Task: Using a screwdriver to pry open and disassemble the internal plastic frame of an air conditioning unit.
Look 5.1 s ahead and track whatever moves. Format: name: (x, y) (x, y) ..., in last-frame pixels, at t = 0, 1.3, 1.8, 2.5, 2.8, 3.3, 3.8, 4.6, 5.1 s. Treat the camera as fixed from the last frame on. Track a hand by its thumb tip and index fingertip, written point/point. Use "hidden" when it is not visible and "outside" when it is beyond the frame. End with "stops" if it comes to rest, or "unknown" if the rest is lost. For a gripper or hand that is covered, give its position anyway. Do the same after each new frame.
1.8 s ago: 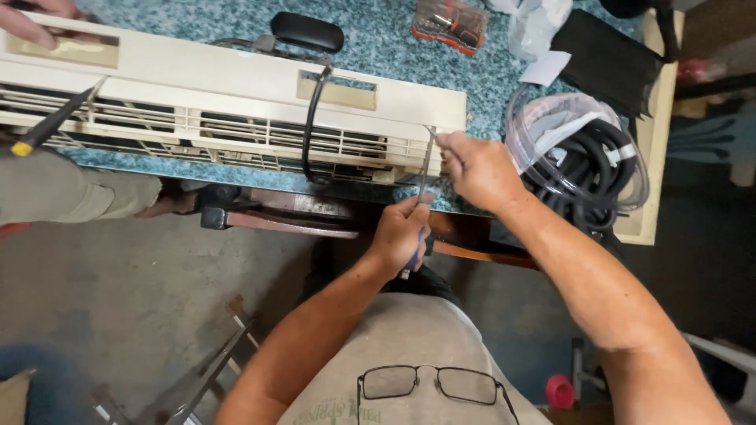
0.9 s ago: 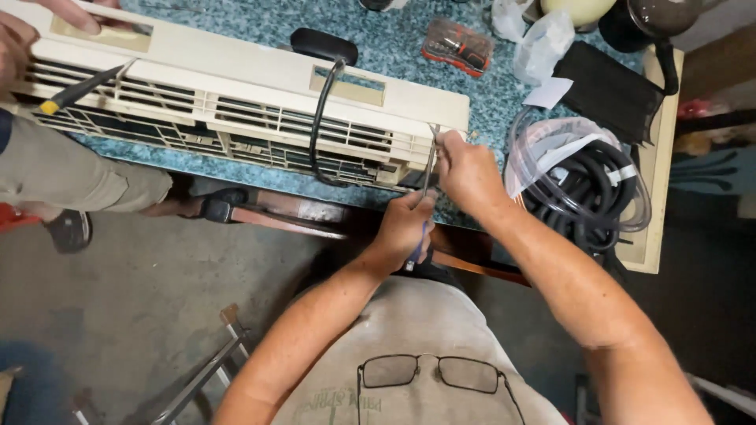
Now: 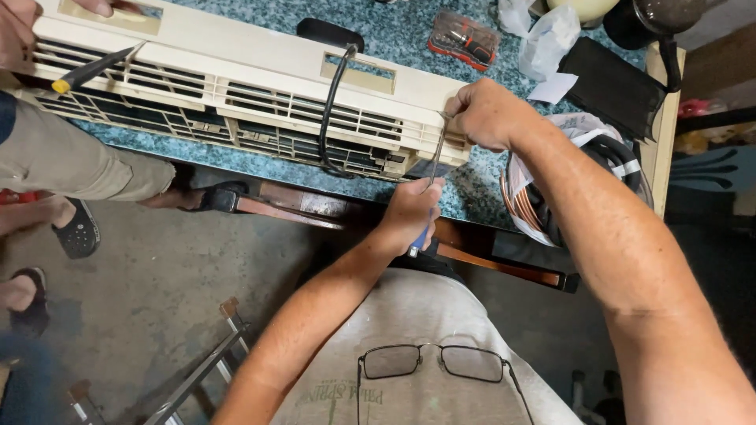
blue-handled screwdriver: (428, 195) (427, 191) (428, 185) (423, 180) (420, 179) (419, 179) (418, 183) (416, 177) (416, 173)
left hand: (434, 187)/(441, 185) (433, 186)/(445, 187) (434, 180)/(445, 178) (429, 177)/(439, 178) (427, 178)/(436, 179) (423, 182)/(432, 181) (425, 184)/(434, 187) stops

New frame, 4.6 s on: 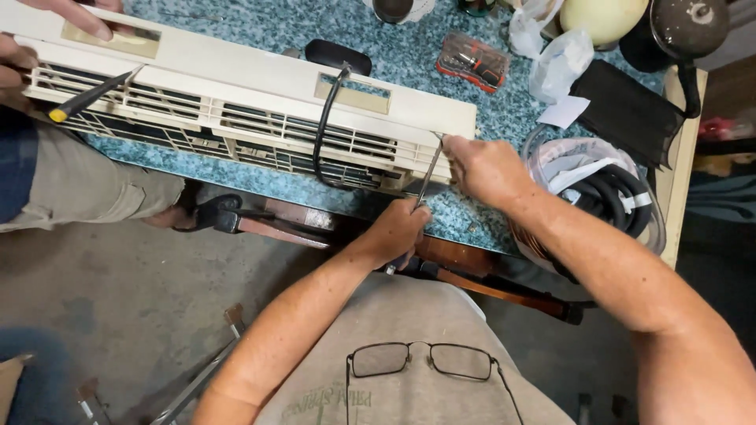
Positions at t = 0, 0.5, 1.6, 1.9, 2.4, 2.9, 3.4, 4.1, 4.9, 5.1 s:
right hand: (451, 160)/(446, 146) (446, 150)/(439, 142) (444, 152)/(439, 140) (442, 149)/(438, 138) (444, 149)/(444, 139) (444, 147)/(440, 140) (444, 140)/(437, 133) (444, 145)/(441, 137) (445, 151)/(444, 150) (446, 149)/(436, 135)

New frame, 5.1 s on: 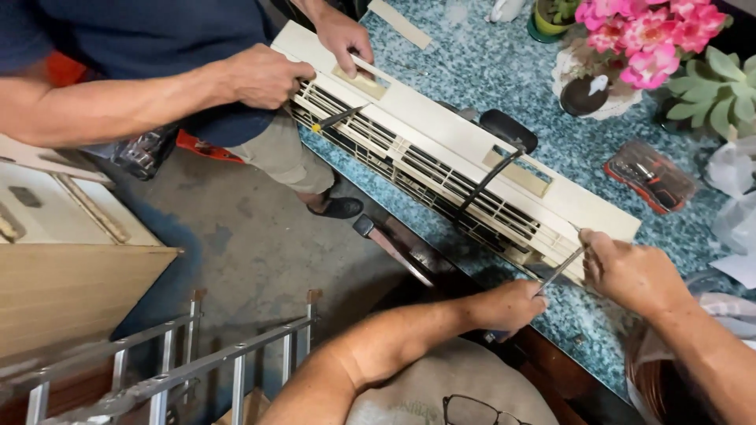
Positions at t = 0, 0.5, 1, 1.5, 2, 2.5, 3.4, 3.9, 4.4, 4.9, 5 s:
small clear-handled screwdriver: (586, 242) (588, 245) (576, 250) (587, 242) (584, 241) (583, 240) (579, 237) stops
left hand: (547, 298)/(540, 310) (547, 293)/(534, 307) (550, 294)/(539, 309) (549, 306)/(542, 317) (551, 300)/(544, 315) (550, 303)/(545, 316) (555, 307)/(550, 322) (557, 307)/(551, 320) stops
right hand: (590, 254)/(585, 237) (588, 250)/(585, 229) (574, 258)/(579, 241) (588, 253)/(582, 244) (584, 248)/(582, 242) (576, 245)/(574, 232) (577, 245)/(574, 231) (575, 243)/(575, 231) (583, 254)/(585, 242) (579, 245)/(580, 234) (573, 236)/(570, 225)

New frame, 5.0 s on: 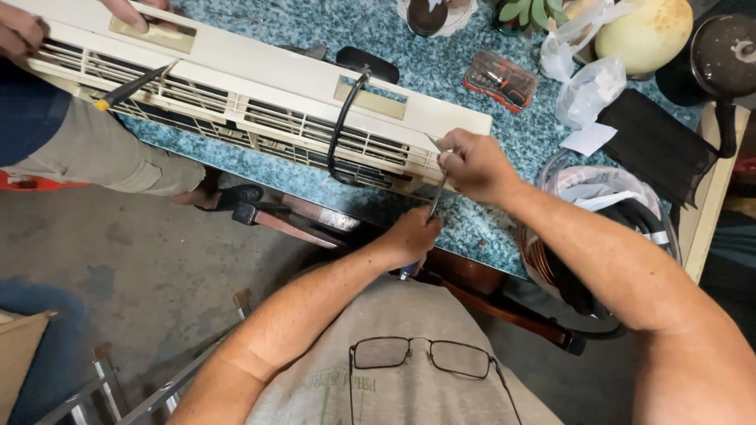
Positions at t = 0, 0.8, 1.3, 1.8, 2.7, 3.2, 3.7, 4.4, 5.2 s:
small clear-handled screwdriver: (444, 151) (443, 151) (443, 147) (442, 148) (437, 144) (438, 145) (433, 141) stops
right hand: (443, 155)/(438, 145) (437, 156)/(436, 146) (441, 156)/(444, 149) (439, 152)/(438, 144) (436, 156)/(436, 146) (426, 148)/(426, 140) (436, 161)/(437, 149) (426, 150)/(424, 142) (427, 149)/(423, 143)

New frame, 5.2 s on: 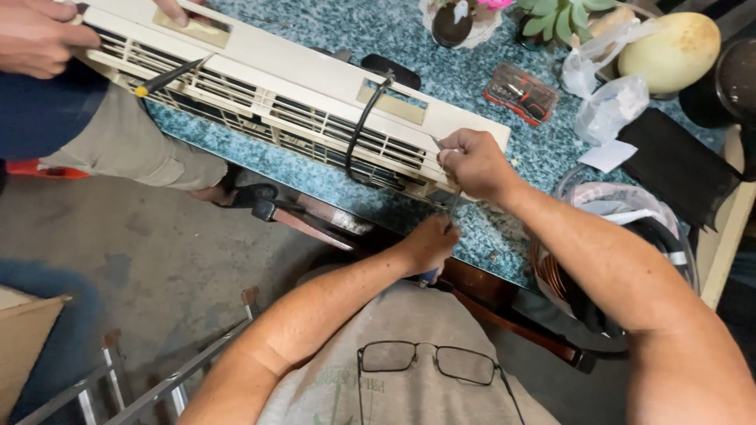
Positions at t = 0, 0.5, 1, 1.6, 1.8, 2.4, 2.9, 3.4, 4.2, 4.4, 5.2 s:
blue-handled screwdriver: (446, 227) (443, 222) (442, 224) (434, 220) (431, 222) (428, 226) (451, 228) (463, 232) (465, 234) (470, 233) (465, 227)
small clear-handled screwdriver: (448, 151) (451, 143) (450, 158) (445, 171) (441, 173) (440, 171) (454, 174) (453, 179) (420, 174) stops
left hand: (463, 233)/(455, 249) (459, 225)/(453, 241) (462, 215)/(462, 226) (449, 222)/(456, 223) (443, 225)/(448, 227) (436, 220)/(442, 213) (455, 175)/(480, 166) (457, 176)/(460, 181) (443, 123)/(445, 108) (462, 148)/(448, 131) (466, 142)/(444, 134)
right hand: (442, 157)/(438, 151) (446, 158)/(438, 149) (452, 179)/(458, 163) (458, 190)/(462, 178) (451, 193)/(460, 177) (410, 255)/(405, 232) (447, 251)/(441, 224) (450, 261)/(468, 236) (456, 258)/(472, 231) (462, 259)/(473, 230) (452, 249)/(467, 224)

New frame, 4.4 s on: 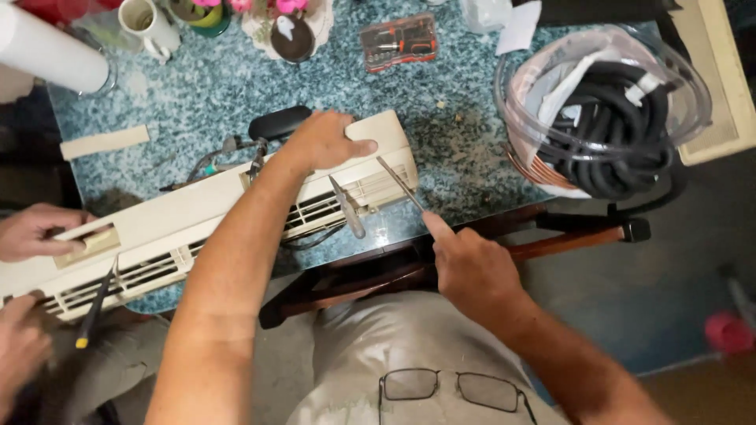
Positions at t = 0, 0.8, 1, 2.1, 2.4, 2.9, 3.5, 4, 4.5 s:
blue-handled screwdriver: (430, 218) (424, 214) (432, 207) (436, 200) (436, 197) (438, 196) (433, 198) stops
small clear-handled screwdriver: (346, 205) (346, 205) (346, 205) (332, 200) (319, 194) (308, 190) (328, 192) (308, 184) (308, 181)
left hand: (373, 144)/(353, 136) (374, 133)/(353, 139) (372, 134)/(354, 137) (331, 196)/(340, 197) (320, 194)/(328, 194) (308, 196)/(295, 203) (331, 196)/(327, 210) (309, 194)/(297, 200) (299, 193)/(292, 195)
right hand: (440, 247)/(431, 213) (426, 242)/(425, 209) (435, 229)/(424, 200) (451, 222)/(433, 192) (456, 218)/(435, 188) (456, 224)/(436, 189) (450, 225)/(433, 189) (446, 231)/(431, 192) (449, 236)/(433, 196)

